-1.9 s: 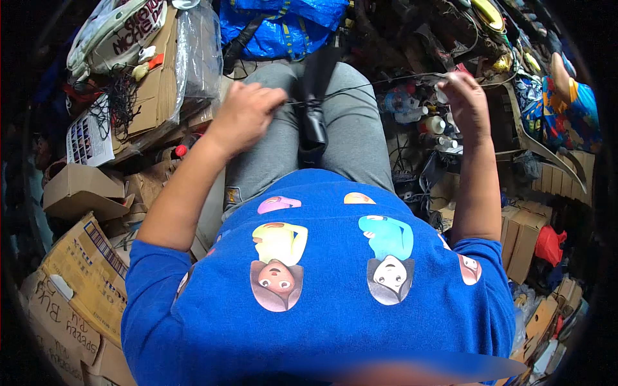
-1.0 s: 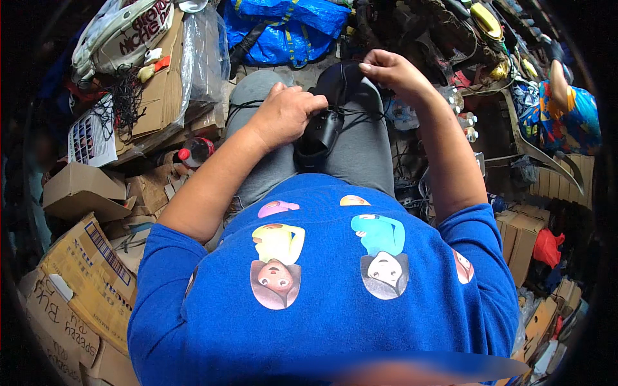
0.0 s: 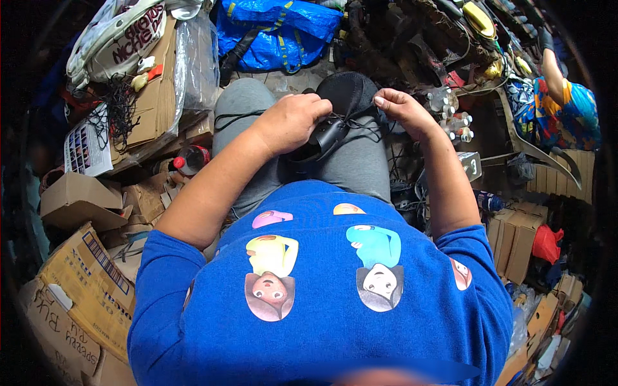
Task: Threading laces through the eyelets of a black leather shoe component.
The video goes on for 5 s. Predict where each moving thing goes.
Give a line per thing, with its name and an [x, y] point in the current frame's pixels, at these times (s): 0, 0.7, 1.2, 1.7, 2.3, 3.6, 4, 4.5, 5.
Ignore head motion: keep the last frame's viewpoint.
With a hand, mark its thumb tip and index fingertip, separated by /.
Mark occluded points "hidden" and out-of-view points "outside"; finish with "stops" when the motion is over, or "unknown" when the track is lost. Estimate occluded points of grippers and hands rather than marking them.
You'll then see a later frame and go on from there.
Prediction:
black leather shoe upper: [334, 118] [321, 121] [311, 122] [319, 120] [304, 118] [315, 119] [324, 122] stops
thin black lace: [359, 126] [337, 118] [308, 132] [338, 113] [332, 113] [342, 106] [349, 111] [346, 113] [341, 116]
left hand: [315, 119]/[325, 115] [298, 116]/[307, 113] [211, 78]/[224, 79] [64, 140]/[62, 133] [246, 115]/[243, 119] [323, 108]/[304, 94] [334, 110]/[324, 105] [330, 112]/[318, 107] [334, 108]/[328, 107]
right hand: [373, 100]/[373, 103] [333, 101]/[346, 95] [385, 80]/[359, 79] [485, 145]/[486, 142] [367, 108]/[375, 120] [356, 103]/[354, 97] [364, 109]/[357, 102] [362, 112]/[354, 107] [356, 118]/[346, 111]

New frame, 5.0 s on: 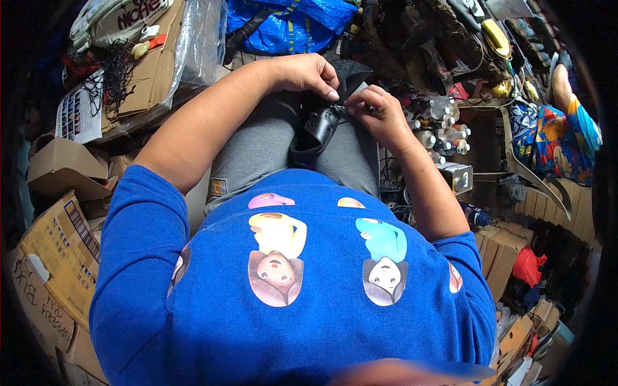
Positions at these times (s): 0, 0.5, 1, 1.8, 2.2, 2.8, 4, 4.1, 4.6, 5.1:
black leather shoe upper: [324, 112] [325, 112] [324, 114] [324, 106] [323, 106] [323, 106] [333, 111] [338, 110] [332, 106] [326, 120]
thin black lace: [343, 108] [335, 111] [324, 107] [341, 108] [340, 104] [339, 107] [354, 145] [354, 145] [354, 145] [351, 121]
left hand: [335, 100]/[329, 98] [334, 103]/[329, 101] [323, 111]/[335, 108] [315, 74]/[324, 52] [285, 102]/[293, 87] [252, 39]/[266, 47] [310, 148]/[327, 125] [316, 150]/[331, 127] [324, 142]/[328, 114] [345, 105]/[347, 81]
right hand: [356, 113]/[347, 104] [351, 121]/[345, 111] [354, 123]/[342, 114] [358, 109]/[357, 104] [410, 77]/[393, 79] [406, 85]/[399, 103] [361, 95]/[374, 94] [363, 99]/[373, 98] [347, 92]/[356, 85] [361, 120]/[357, 116]

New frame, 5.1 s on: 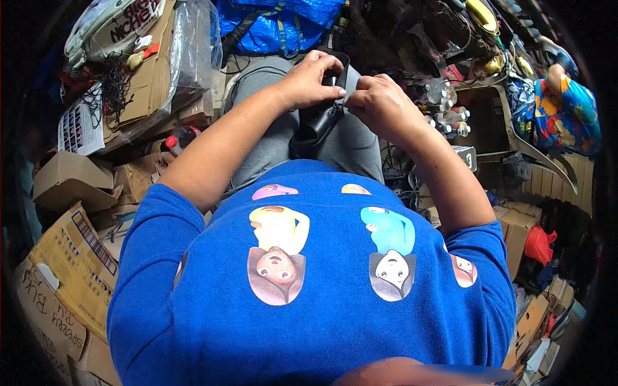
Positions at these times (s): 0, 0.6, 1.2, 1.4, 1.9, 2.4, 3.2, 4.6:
black leather shoe upper: [323, 110] [321, 112] [321, 106] [320, 106] [319, 100] [311, 98] stops
thin black lace: [343, 104] [337, 103] [331, 100] [332, 100] [342, 103] [269, 74] [341, 101] [305, 96]
left hand: [340, 94]/[339, 71] [329, 96]/[333, 81] [329, 96]/[335, 86] [324, 98]/[337, 85] [309, 85]/[319, 62] [241, 67]/[244, 56] [218, 80]/[215, 73] [254, 104]/[268, 89]
right hand: [356, 106]/[352, 103] [360, 115]/[348, 104] [356, 115]/[345, 103] [357, 114]/[345, 102] [353, 99]/[349, 90] [356, 100]/[349, 79] [403, 112]/[400, 105] [345, 104]/[336, 95]

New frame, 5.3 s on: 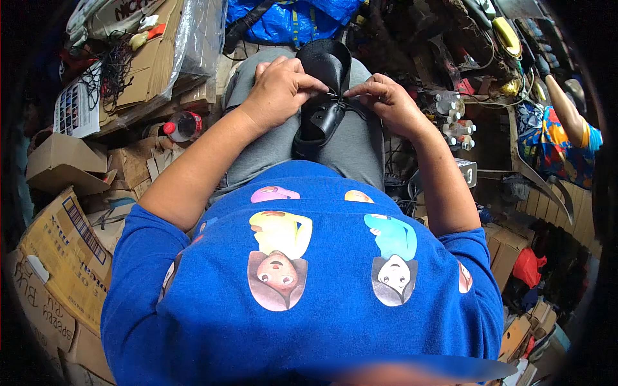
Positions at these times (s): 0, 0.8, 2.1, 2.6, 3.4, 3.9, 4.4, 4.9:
thin black lace: [340, 99] [340, 99] [344, 103] [342, 101] [341, 100] [338, 101] [348, 97] [352, 89]
left hand: [310, 94]/[324, 89] [307, 97]/[313, 91] [318, 92]/[328, 90] [309, 92]/[322, 90] [316, 98]/[322, 91] [329, 100]/[325, 91] [316, 94]/[319, 90] [314, 92]/[317, 91]
right hand: [371, 105]/[348, 95] [367, 111]/[349, 99] [366, 105]/[346, 97] [359, 104]/[344, 96] [356, 108]/[345, 93] [342, 103]/[344, 96] [358, 112]/[363, 100] [376, 85]/[379, 80]

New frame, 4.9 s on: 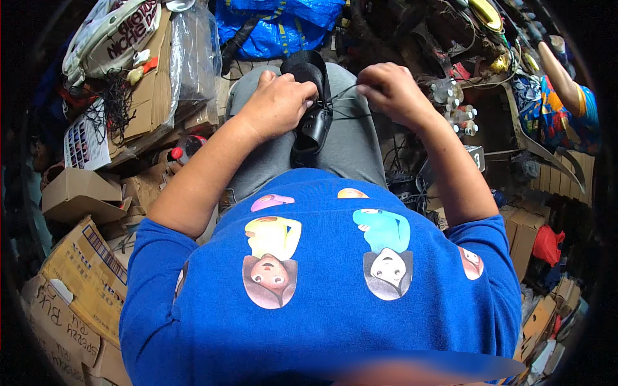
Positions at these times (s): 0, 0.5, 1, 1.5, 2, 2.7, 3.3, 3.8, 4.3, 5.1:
black leather shoe upper: [315, 104] [308, 107] [308, 107] [308, 107] [308, 107] [286, 109] [305, 107] [305, 104] [314, 109] [315, 110]
thin black lace: [342, 95] [330, 102] [334, 103] [337, 101] [333, 98] [321, 108] [338, 98] [344, 97] [348, 103] [332, 99]
left hand: [306, 103]/[308, 102] [214, 125]/[216, 119] [256, 107]/[262, 116] [115, 118]/[116, 105] [274, 108]/[276, 96] [195, 108]/[193, 118] [294, 91]/[285, 50] [312, 92]/[291, 69] [330, 98]/[321, 91] [320, 99]/[322, 93]
right hand: [365, 86]/[367, 81] [390, 104]/[390, 102] [407, 76]/[392, 82] [457, 144]/[459, 131] [348, 101]/[351, 98] [349, 112]/[356, 106] [405, 97]/[400, 89] [383, 91]/[381, 85] [366, 94]/[363, 86] [348, 96]/[339, 91]

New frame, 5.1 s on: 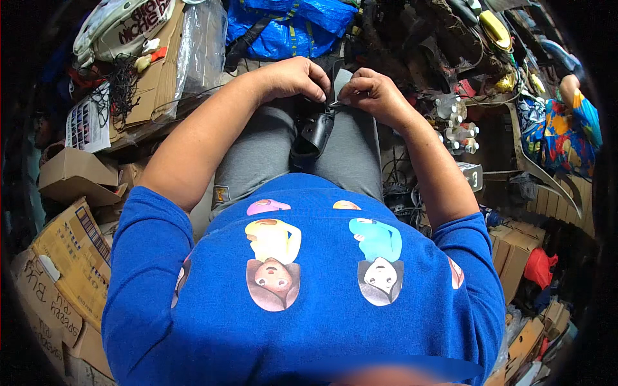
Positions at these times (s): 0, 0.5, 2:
thin black lace: [334, 104] [331, 109] [348, 107]
left hand: [322, 103]/[324, 98] [324, 103]/[325, 98] [307, 82]/[310, 61]
right hand: [350, 103]/[342, 98] [340, 111]/[339, 104] [359, 88]/[354, 76]

